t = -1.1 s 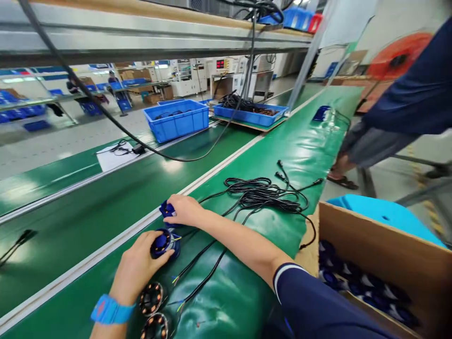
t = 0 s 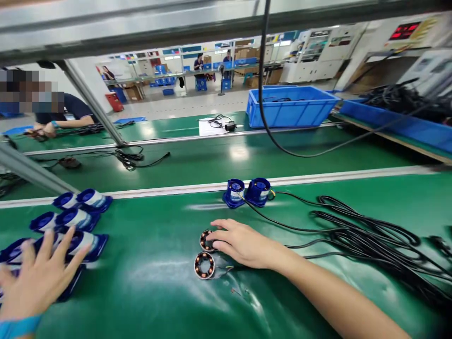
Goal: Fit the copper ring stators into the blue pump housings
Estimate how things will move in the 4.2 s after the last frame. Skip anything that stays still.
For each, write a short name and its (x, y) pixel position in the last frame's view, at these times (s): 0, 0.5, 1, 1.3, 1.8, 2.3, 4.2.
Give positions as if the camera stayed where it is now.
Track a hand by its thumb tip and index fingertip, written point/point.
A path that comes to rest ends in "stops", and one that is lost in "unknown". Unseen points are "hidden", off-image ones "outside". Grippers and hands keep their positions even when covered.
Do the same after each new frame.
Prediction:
copper ring stator with black cable: (209, 240) (214, 226) (224, 212) (224, 217) stops
copper ring stator with black cable: (204, 266) (204, 266) (204, 266) (204, 266) (206, 256) (213, 252) hidden
blue pump housing: hidden (171, 222) (225, 226) (224, 222) stops
blue pump housing: hidden (140, 246) (140, 246) (140, 246) (153, 251) (213, 261) hidden
right hand: (216, 246)/(206, 243) (215, 236)/(213, 231) (228, 221)/(225, 215) (231, 239)/(223, 207) (203, 278)/(201, 244) (210, 277)/(210, 240) (364, 268)/(359, 208)

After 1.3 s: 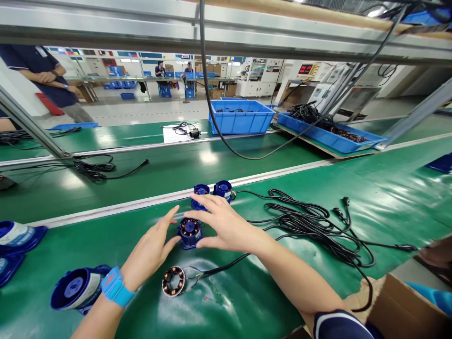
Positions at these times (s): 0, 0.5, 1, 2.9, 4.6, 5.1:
copper ring stator with black cable: (174, 281) (174, 273) (180, 267) hidden hidden hidden
blue pump housing: (190, 234) (190, 234) (190, 234) (190, 234) (190, 234) (340, 174)
blue pump housing: (80, 289) (103, 289) (179, 278) hidden (356, 192) (352, 193)
left hand: (178, 234)/(177, 207) (103, 297)/(104, 258) (181, 282)/(164, 232) unknown
right hand: (198, 248)/(187, 217) (171, 300)/(168, 262) (178, 297)/(176, 255) (302, 244)/(294, 197) (379, 193)/(382, 201) (308, 185)/(314, 176)

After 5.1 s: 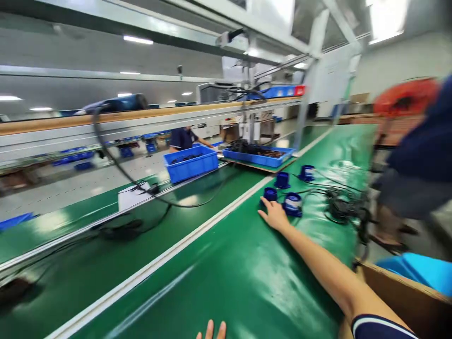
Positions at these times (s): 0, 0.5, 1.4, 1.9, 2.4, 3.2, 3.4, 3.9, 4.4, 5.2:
blue pump housing: (270, 196) (263, 181) stops
copper ring stator with black cable: hidden (10, 291) (38, 278) (86, 304) outside outside outside outside stops
copper ring stator with black cable: hidden outside (42, 285) (83, 322) outside outside outside outside outside outside
right hand: (260, 209)/(261, 199) (166, 245)/(165, 228) (150, 234)/(155, 224) (251, 225)/(250, 218) (286, 237)/(284, 231) (191, 335)/(187, 326) (188, 321)/(189, 324) (188, 317)/(187, 320) outside (181, 315)/(182, 319)

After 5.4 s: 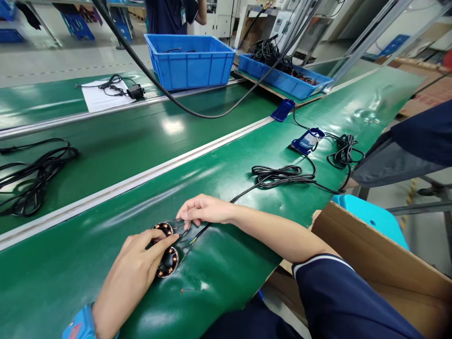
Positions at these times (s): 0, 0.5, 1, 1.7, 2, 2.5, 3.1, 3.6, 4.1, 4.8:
copper ring stator with black cable: hidden hidden hidden hidden outside outside outside hidden hidden (153, 152)
copper ring stator with black cable: hidden hidden hidden hidden outside outside outside hidden hidden (137, 151)
left hand: (164, 249)/(177, 236) (164, 283)/(165, 265) (177, 242)/(177, 234) (132, 240)/(127, 237) (130, 246)/(126, 257) (129, 249)/(133, 251) (128, 249)/(131, 251) (128, 248)/(131, 247) (110, 179)/(115, 169) (150, 161)/(150, 155)
right hand: (180, 218)/(178, 219) (208, 245)/(198, 234) (192, 222)/(191, 217) (191, 205)/(189, 202) (142, 174)/(127, 164) (101, 154)/(90, 153) (40, 113)/(55, 106) outside (283, 63)/(277, 32) (273, 154)/(270, 142)

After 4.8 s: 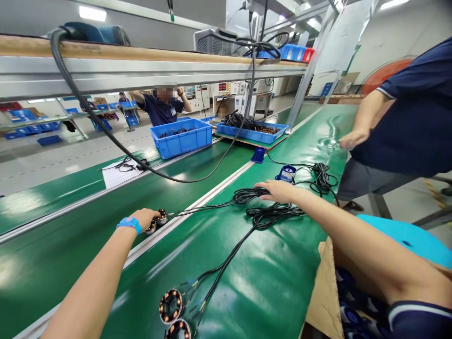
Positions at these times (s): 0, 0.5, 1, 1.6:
copper ring stator with black cable: (162, 218) (159, 249) (156, 251) (156, 251)
copper ring stator with black cable: (152, 225) (154, 271) (146, 271) (149, 275)
left hand: (159, 224)/(158, 218) (151, 267)/(162, 252) (161, 289)/(166, 277) (160, 278)/(166, 266)
right hand: (261, 197)/(256, 187) (265, 200)/(261, 189) (169, 260)/(168, 266) (172, 240)/(169, 241)

